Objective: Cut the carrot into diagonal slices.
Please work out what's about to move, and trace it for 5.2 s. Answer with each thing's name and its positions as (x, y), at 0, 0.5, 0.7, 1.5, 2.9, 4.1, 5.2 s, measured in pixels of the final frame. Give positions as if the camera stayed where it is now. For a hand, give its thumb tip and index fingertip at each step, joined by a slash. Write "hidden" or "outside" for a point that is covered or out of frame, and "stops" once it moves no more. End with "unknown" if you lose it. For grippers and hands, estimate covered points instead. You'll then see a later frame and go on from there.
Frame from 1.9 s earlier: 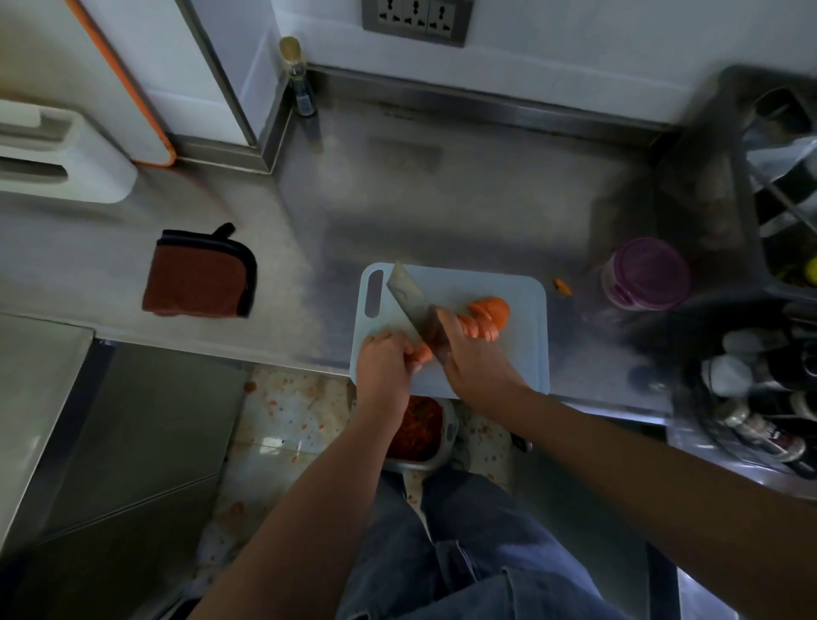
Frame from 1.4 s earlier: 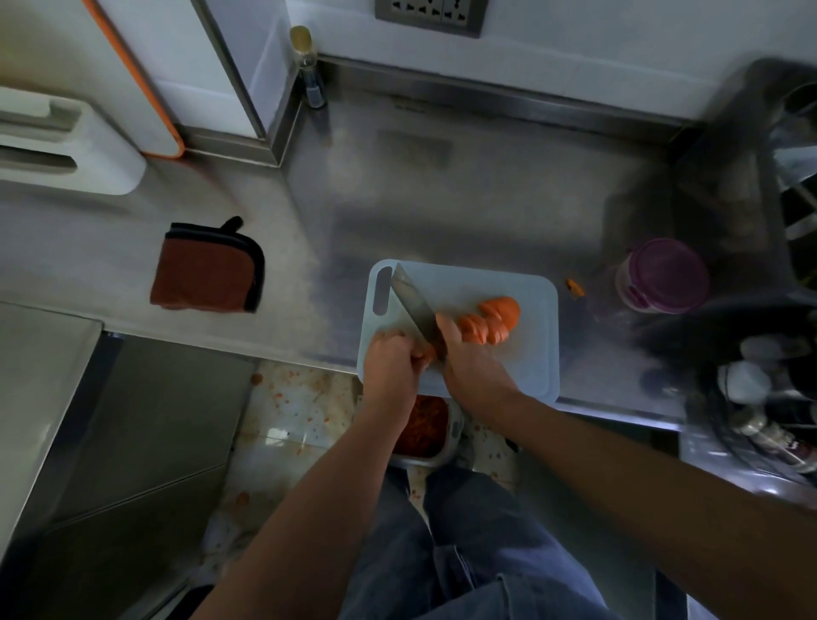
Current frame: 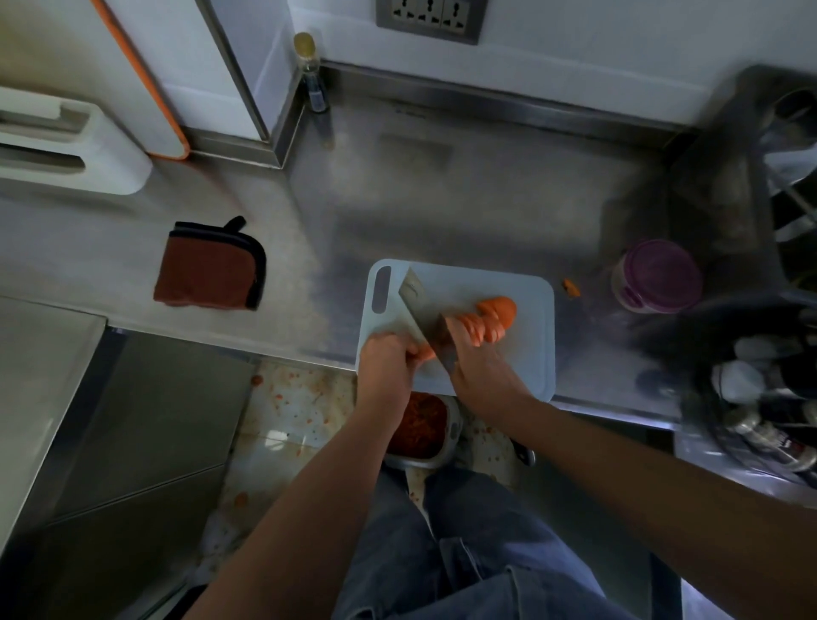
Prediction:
cleaver with black handle: (435, 327) (433, 329) (429, 329) (418, 327) (423, 325) (413, 323) (447, 314)
carrot: (468, 329) (467, 326) (465, 327) (464, 329) (465, 326) (461, 327) (429, 331)
right hand: (454, 355)/(443, 322) (448, 351)/(442, 323) (448, 355)/(434, 323) (444, 364)/(424, 328) (443, 351)/(432, 316) (436, 352)/(419, 314) (463, 332)/(456, 289)

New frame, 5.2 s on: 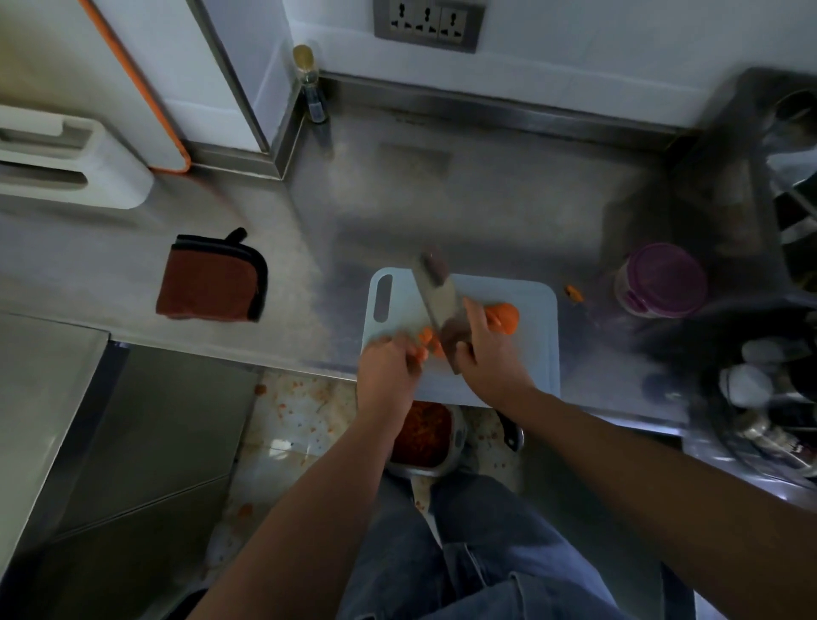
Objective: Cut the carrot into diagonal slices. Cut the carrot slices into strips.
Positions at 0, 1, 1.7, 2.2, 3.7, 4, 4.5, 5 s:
cleaver with black handle: (449, 322) (465, 307) (428, 328) (394, 341) (464, 335) (457, 322) (481, 317) (487, 313)
carrot: (431, 340) (497, 321) (497, 321) (497, 321) (441, 331) (430, 327) (437, 321) (442, 306)
small carrot tip: (420, 354) hidden (343, 324) stops
left hand: (415, 350)/(418, 354) (349, 313)/(350, 311) (408, 303)/(412, 332) (368, 318)/(370, 340) (411, 348)/(397, 304) (406, 348)/(396, 302) (420, 311)/(426, 307) (453, 313)/(419, 305)
right hand: (465, 341)/(458, 297) (472, 328)/(470, 297) (443, 347)/(443, 329) (425, 327)/(425, 324) (453, 355)/(462, 349) (451, 348)/(457, 344) (482, 337)/(482, 336) (491, 333)/(492, 329)

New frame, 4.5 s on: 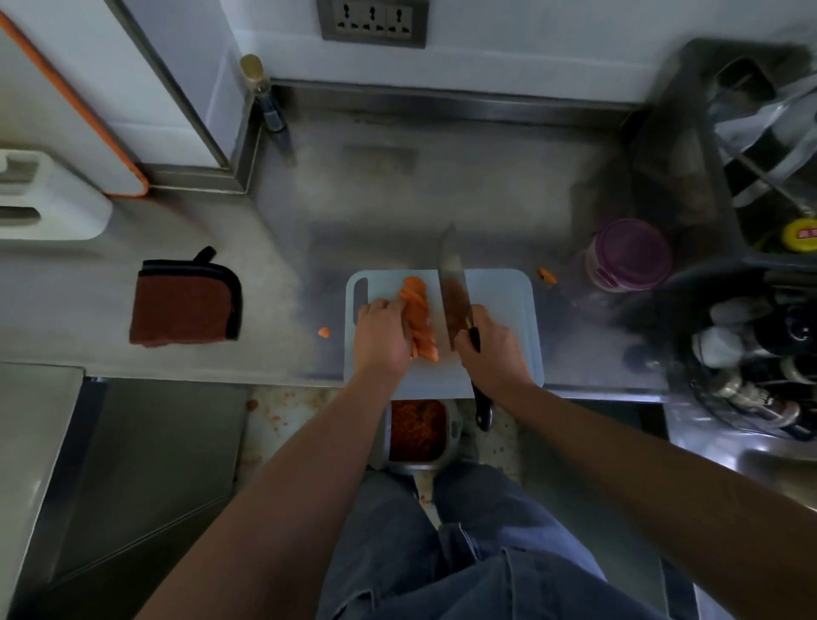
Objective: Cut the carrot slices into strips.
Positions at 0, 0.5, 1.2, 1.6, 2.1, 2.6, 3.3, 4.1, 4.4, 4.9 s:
cleaver with black handle: (458, 311) (465, 306) (464, 305) (468, 306) (501, 313) (493, 327) (496, 323) (482, 317) (490, 313) (495, 323)
bunch of carrot slices: hidden hidden hidden (403, 294) (472, 329) (475, 334) (477, 337) stops
left hand: (399, 311)/(405, 306) (432, 309)/(397, 305) (417, 309)/(400, 303) (407, 292)/(401, 286) (470, 331)/(468, 322) (467, 329)/(465, 329) (477, 331)/(472, 329) (482, 333)/(483, 332) (478, 325)/(476, 335) (479, 338)/(481, 347)
right hand: (461, 330)/(461, 329) (470, 325)/(471, 321) (469, 323)/(471, 323) (475, 322)/(476, 322) (510, 341)/(512, 337) (513, 352)/(513, 342) (515, 343)/(510, 323) (507, 349)/(496, 322) (509, 336)/(508, 329) (514, 343)/(502, 326)

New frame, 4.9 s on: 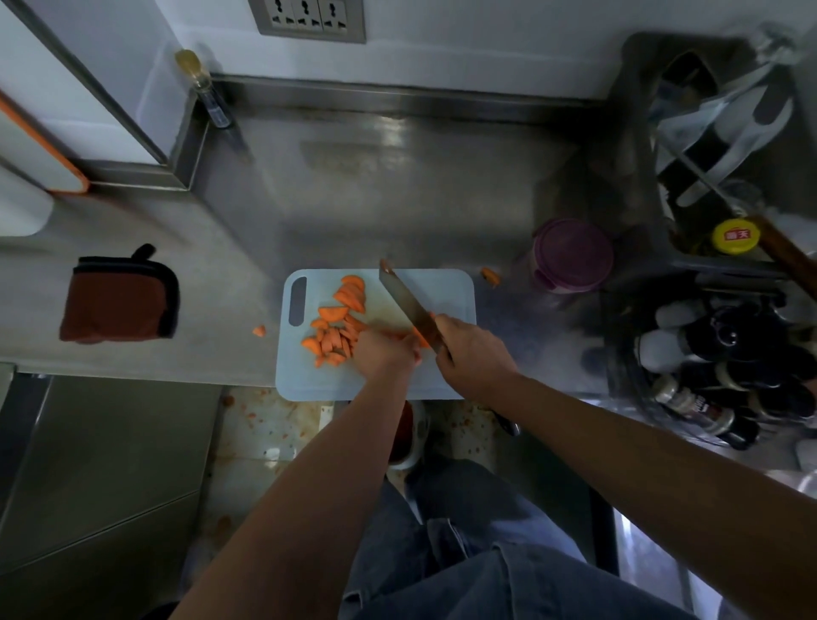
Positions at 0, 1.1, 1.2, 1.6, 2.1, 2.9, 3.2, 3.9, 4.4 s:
cleaver with black handle: (425, 323) (441, 285) (456, 281) (471, 298) (455, 305) (438, 306) (428, 309) (425, 301) (417, 305)
bunch of carrot slices: (416, 339) (422, 321) (425, 322) (436, 327) (411, 326) (418, 325) (416, 326) stops
left hand: (416, 339)/(415, 348) (419, 318)/(413, 340) (417, 319)/(410, 334) (424, 331)/(441, 311) (399, 335)/(389, 302) (410, 327)/(411, 311) (411, 328)/(411, 319) (416, 328)/(408, 315) (411, 330)/(410, 325)
right hand: (443, 345)/(434, 327) (454, 311)/(454, 313) (466, 302)/(466, 298) (480, 320)/(485, 323) (469, 329)/(468, 327) (451, 331)/(454, 334) (443, 336)/(444, 334) (439, 325)/(440, 325) (428, 333)/(431, 328)

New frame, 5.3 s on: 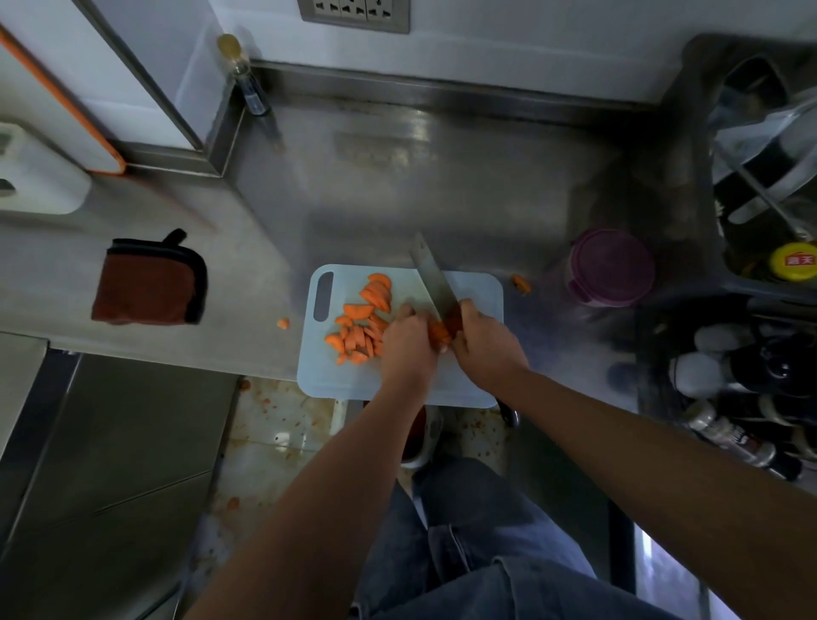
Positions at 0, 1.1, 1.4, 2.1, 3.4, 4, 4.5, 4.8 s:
cleaver with black handle: (444, 302) (430, 304) (440, 299) (430, 315) (431, 324) (441, 338) (455, 313) (440, 305)
bunch of carrot slices: (439, 332) (432, 331) (433, 333) (427, 337) (425, 339) (445, 311) (454, 298) (459, 290)
left hand: (436, 335)/(433, 324) (421, 329)/(427, 329) (428, 332)/(426, 323) (423, 330)/(426, 336) (411, 327)/(414, 334) (396, 341)/(387, 319) (395, 324)/(381, 314) (372, 288)/(375, 287)
right hand: (459, 328)/(458, 318) (444, 330)/(438, 286) (451, 325)/(446, 282) (441, 345)/(440, 304) (441, 348)/(442, 302) (458, 358)/(454, 320) (470, 336)/(466, 284) (454, 331)/(459, 283)

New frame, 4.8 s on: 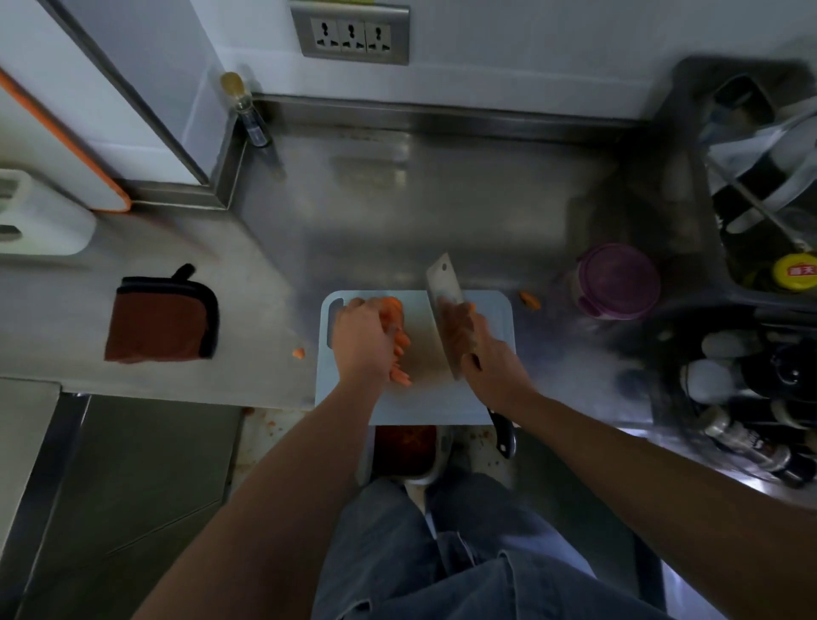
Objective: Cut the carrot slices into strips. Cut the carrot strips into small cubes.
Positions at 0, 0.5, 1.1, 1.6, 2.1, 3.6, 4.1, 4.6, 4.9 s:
cleaver with black handle: (453, 326) (449, 322) (451, 325) (459, 321) (478, 337) (465, 337) (503, 323) (469, 343) (458, 345)
bunch of carrot slices: hidden hidden hidden (411, 308) (443, 337) (452, 349) (464, 348) (448, 355) (446, 356)
left hand: (385, 314)/(388, 312) (389, 318)/(386, 313) (395, 320)/(401, 308) (418, 304)/(411, 306) (448, 331)/(437, 339) (456, 340)/(447, 351) (455, 341)/(466, 316) (441, 356)/(439, 347) (435, 356)/(439, 346)
right hand: (469, 352)/(470, 304) (464, 348)/(470, 302) (467, 351)/(473, 302) (472, 344)/(473, 302) (493, 362)/(486, 327) (485, 364)/(477, 320) (511, 349)/(508, 322) (482, 371)/(476, 321) (475, 384)/(469, 336)

